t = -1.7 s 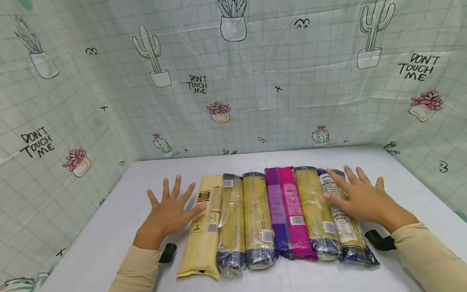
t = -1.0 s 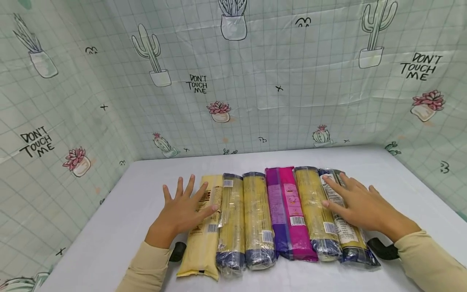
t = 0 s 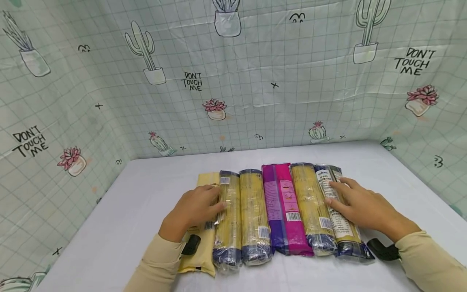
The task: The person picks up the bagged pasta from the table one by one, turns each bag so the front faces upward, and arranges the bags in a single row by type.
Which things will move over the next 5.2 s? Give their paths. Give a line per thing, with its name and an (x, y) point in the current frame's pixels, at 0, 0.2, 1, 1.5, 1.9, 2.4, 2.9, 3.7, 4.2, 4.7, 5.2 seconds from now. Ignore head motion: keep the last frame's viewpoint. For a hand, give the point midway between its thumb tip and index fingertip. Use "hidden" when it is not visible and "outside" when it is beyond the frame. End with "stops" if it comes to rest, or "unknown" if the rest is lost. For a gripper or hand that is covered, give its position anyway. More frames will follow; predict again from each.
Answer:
blue and yellow Ankara pasta bag: (341, 211) (341, 211) (341, 211) (341, 211) (341, 211) (341, 211) (341, 211) (342, 207) (342, 199) (340, 192) (341, 190)
left hand: (227, 196) (230, 194) (243, 190) (259, 188) (274, 185) (288, 186) (300, 188) (312, 196) (316, 198) (334, 198) (335, 203)
right hand: (327, 190) (328, 189) (334, 187) (335, 190) (336, 193) (340, 194) (342, 193) (342, 190) (346, 182) (345, 176) (346, 177)

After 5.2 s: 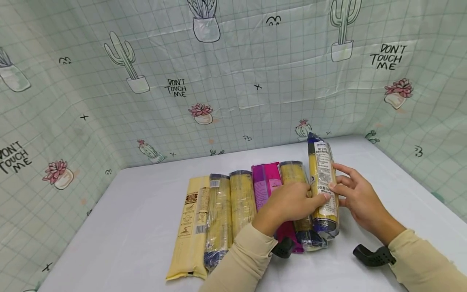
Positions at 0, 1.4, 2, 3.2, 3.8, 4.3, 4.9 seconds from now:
blue and yellow Ankara pasta bag: (324, 186) (326, 182) (335, 186) (334, 188) (327, 187) (328, 185) (331, 187)
left hand: (320, 199) (327, 198) (329, 184) (322, 165) (315, 161) (315, 159) (308, 153)
right hand: (330, 173) (330, 178) (337, 178) (335, 181) (335, 186) (338, 188) (342, 193)

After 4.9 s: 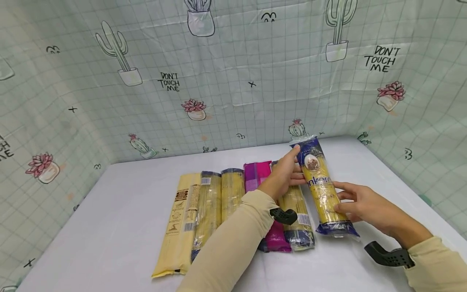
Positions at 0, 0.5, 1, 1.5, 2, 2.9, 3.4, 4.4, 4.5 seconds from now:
blue and yellow Ankara pasta bag: (322, 187) (324, 193) (325, 195) stops
left hand: (300, 152) (305, 155) (307, 153) (309, 156) (319, 162) (302, 169) (289, 167) (279, 172) (279, 172)
right hand: (332, 193) (334, 199) (335, 199) (337, 200) (335, 198) (327, 192) (317, 193) (298, 216) (296, 217)

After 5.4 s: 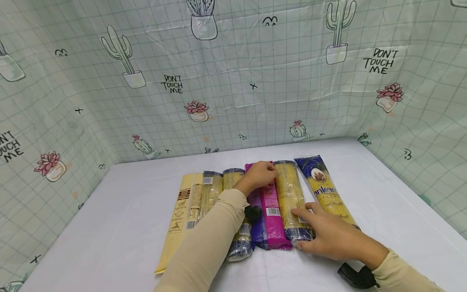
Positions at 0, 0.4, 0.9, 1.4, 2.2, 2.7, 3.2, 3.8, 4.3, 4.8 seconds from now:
clear spaghetti bag with navy ends: (293, 202) (292, 201) (294, 199) (295, 194) (290, 196) (285, 191) (283, 191) (281, 187) (281, 185) (286, 187)
left hand: (280, 173) (279, 174) (280, 174) (284, 177) (289, 181) (283, 173) (277, 169) (274, 163) stops
right hand: (292, 226) (295, 224) (300, 217) (301, 206) (300, 220) (296, 223) (294, 225) (288, 217) (288, 213) (291, 203)

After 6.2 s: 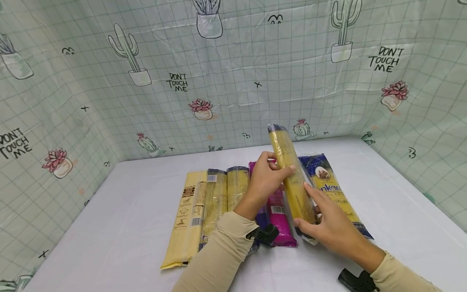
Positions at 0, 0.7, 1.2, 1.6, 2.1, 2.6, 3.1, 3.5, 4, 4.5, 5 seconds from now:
clear spaghetti bag with navy ends: (293, 182) (296, 179) (300, 176) (300, 177) (298, 178) (296, 177) (291, 175) (289, 174) (289, 175) (293, 176) (299, 172)
left hand: (289, 162) (286, 158) (288, 157) (288, 158) (288, 159) (286, 158) (281, 157) (280, 156) (279, 157) (282, 159) (286, 159)
right hand: (298, 199) (301, 194) (308, 192) (311, 191) (308, 194) (303, 194) (301, 197) (299, 199) (299, 200) (302, 198) (306, 195)

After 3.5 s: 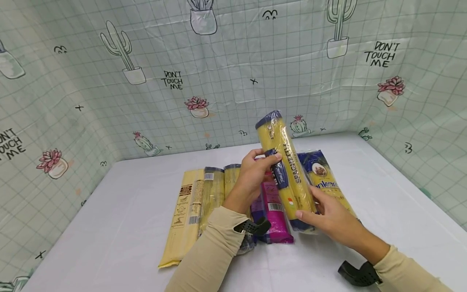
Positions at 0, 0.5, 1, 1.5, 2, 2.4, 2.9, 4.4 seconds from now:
clear spaghetti bag with navy ends: (285, 171) (285, 173) (289, 174) (296, 169) (297, 172) (297, 172) (296, 176) (295, 187)
left hand: (277, 153) (276, 155) (278, 156) (283, 156) (285, 157) (284, 157) (284, 159) (285, 172)

